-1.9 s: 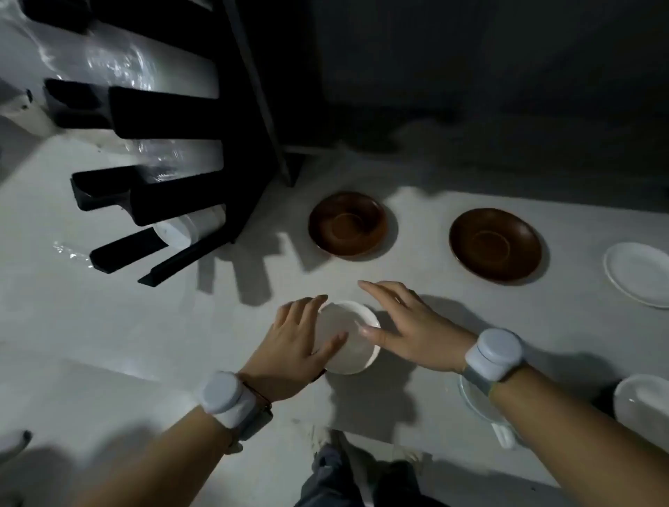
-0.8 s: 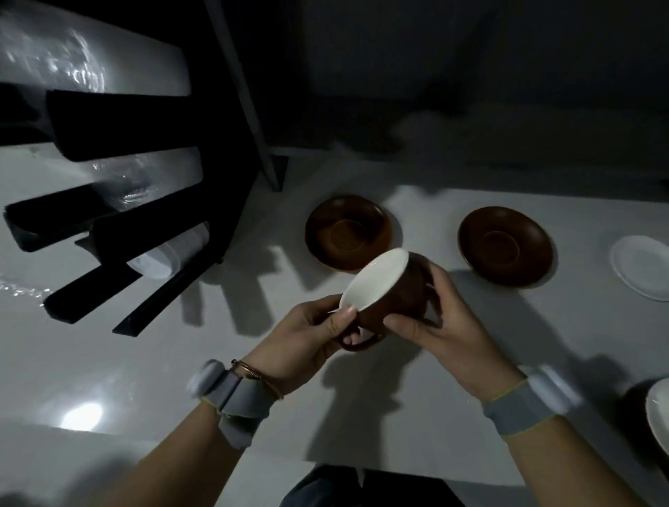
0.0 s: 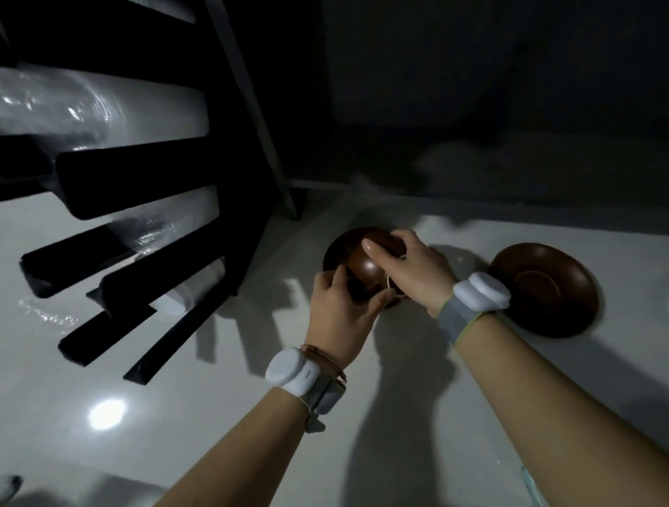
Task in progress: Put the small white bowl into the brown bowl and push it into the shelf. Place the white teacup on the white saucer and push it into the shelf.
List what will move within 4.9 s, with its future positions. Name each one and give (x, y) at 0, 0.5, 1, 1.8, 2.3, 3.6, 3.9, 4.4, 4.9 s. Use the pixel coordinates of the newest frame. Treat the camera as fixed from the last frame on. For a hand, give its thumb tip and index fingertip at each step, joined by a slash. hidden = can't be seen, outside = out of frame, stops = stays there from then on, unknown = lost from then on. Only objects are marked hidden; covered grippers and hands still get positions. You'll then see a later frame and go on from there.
brown cup with white inside: (376, 261) (368, 259) (368, 261) (369, 265) (371, 268) (369, 138) stops
brown saucer: (361, 266) (361, 266) (361, 266) (361, 266) (372, 278) (371, 155) (373, 156) (367, 159) (367, 159)
left hand: (391, 290)/(355, 271) (370, 263)/(343, 253) (360, 259)/(346, 267) (338, 263)/(334, 261) (355, 242)/(343, 278) (353, 104)/(340, 135) (343, 112)/(333, 148) (381, 249)/(375, 256) (529, 424)/(525, 435)
right hand: (368, 239)/(388, 229) (369, 227)/(388, 238) (365, 237)/(384, 234) (381, 237)/(395, 232) (388, 246)/(404, 265) (386, 111)/(402, 135) (395, 111)/(409, 148) (509, 240)/(506, 272) (600, 439)/(587, 435)

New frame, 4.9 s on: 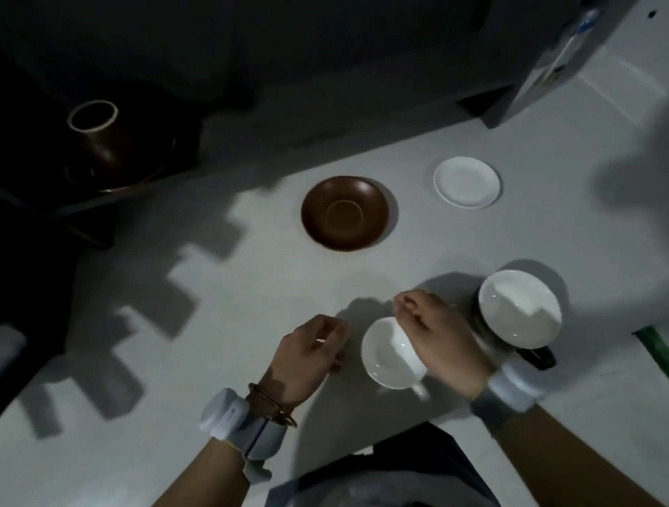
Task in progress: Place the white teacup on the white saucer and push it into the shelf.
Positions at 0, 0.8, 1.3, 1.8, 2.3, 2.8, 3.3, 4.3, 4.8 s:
white teacup with blue rim: (395, 353) (443, 262) (494, 166) (478, 176) (478, 174) (474, 178) (368, 138) (298, 92) (299, 92)
white saucer: (466, 182) (466, 182) (466, 182) (466, 182) (466, 182) (466, 187) (360, 147) (299, 104) (299, 105)
left hand: (345, 326)/(350, 336) (410, 255)/(411, 233) (493, 140)/(479, 142) (473, 162)/(463, 155) (475, 161)/(455, 157) (468, 156)/(454, 179) (356, 117)/(340, 137) (278, 73)/(283, 104) (312, 137)/(321, 142)
right hand: (397, 309)/(395, 310) (485, 245)/(429, 248) (477, 193)/(495, 144) (470, 203)/(481, 157) (469, 201)/(485, 153) (488, 164)/(490, 171) (383, 119)/(383, 116) (301, 61)/(311, 77) (425, 111)/(417, 113)

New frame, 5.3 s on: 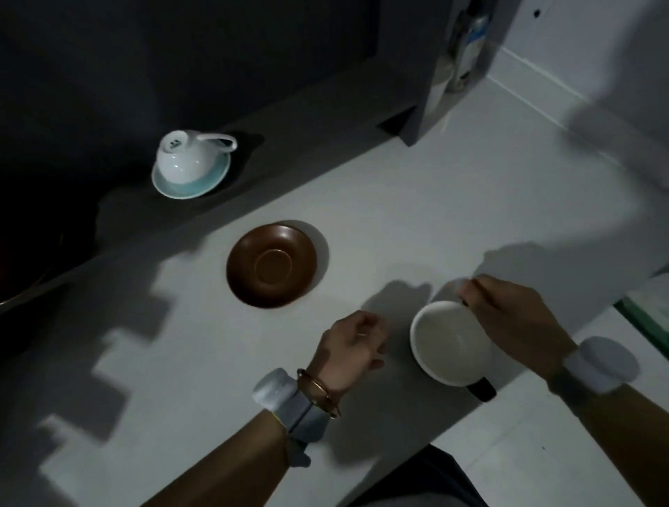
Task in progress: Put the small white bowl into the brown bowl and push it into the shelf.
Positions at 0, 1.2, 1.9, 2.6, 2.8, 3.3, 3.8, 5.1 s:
brown cup with white inside: (452, 344) (353, 307) (272, 264) (270, 264) (269, 264) (274, 271) (311, 263) (351, 78)
brown saucer: (272, 266) (272, 266) (272, 266) (272, 266) (272, 266) (276, 275) (308, 269) (352, 94)
left hand: (386, 324)/(387, 326) (295, 313)/(315, 297) (252, 248)/(256, 260) (244, 255)/(245, 255) (231, 253)/(218, 257) (251, 251)/(253, 284) (286, 250)/(274, 267) (333, 51)/(323, 83)
right hand: (462, 285)/(472, 314) (375, 310)/(358, 280) (280, 297)/(265, 230) (275, 295)/(266, 232) (285, 249)/(303, 224) (274, 249)/(293, 251) (323, 243)/(328, 249) (361, 45)/(370, 68)

